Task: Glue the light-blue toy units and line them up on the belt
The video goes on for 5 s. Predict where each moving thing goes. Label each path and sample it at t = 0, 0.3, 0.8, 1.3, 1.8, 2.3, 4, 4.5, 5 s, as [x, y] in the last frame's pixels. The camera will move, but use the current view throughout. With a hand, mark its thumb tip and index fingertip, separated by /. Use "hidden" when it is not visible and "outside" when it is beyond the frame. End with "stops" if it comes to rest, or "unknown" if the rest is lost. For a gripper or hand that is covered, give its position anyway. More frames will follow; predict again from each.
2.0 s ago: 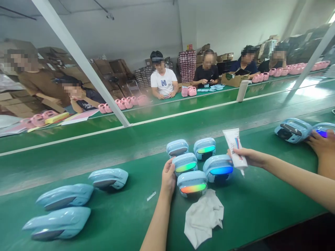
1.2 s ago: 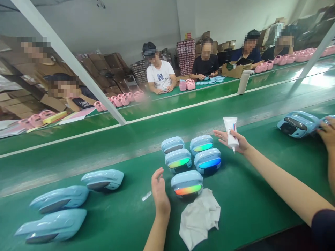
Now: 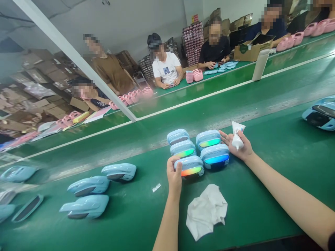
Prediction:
white glue tube: [238, 135] [261, 137] [232, 170] [230, 164] [230, 165] [230, 165] hidden hidden hidden
left hand: [179, 161]/[179, 159] [187, 177]/[186, 172] [195, 175]/[190, 165] [195, 176]/[189, 166] [193, 174]/[188, 166] [193, 175]/[188, 166] [173, 157]/[181, 149] stops
right hand: [238, 130]/[233, 141] [256, 139]/[243, 145] [220, 179]/[218, 173] [220, 173]/[215, 164] [217, 174]/[213, 168] [217, 173]/[213, 166] unknown

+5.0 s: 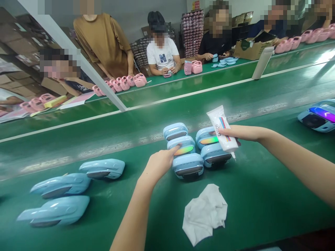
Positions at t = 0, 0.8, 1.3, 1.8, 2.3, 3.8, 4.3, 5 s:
white glue tube: hidden [218, 135] [217, 135] [228, 128] [254, 200] [253, 208] [256, 211] [252, 205]
left hand: [171, 153]/[180, 145] [173, 152]/[180, 145] [173, 154]/[178, 145] [168, 162]/[176, 149] [185, 241]/[184, 227] [213, 226]/[214, 225] [214, 228]/[218, 227] [214, 230]/[218, 229]

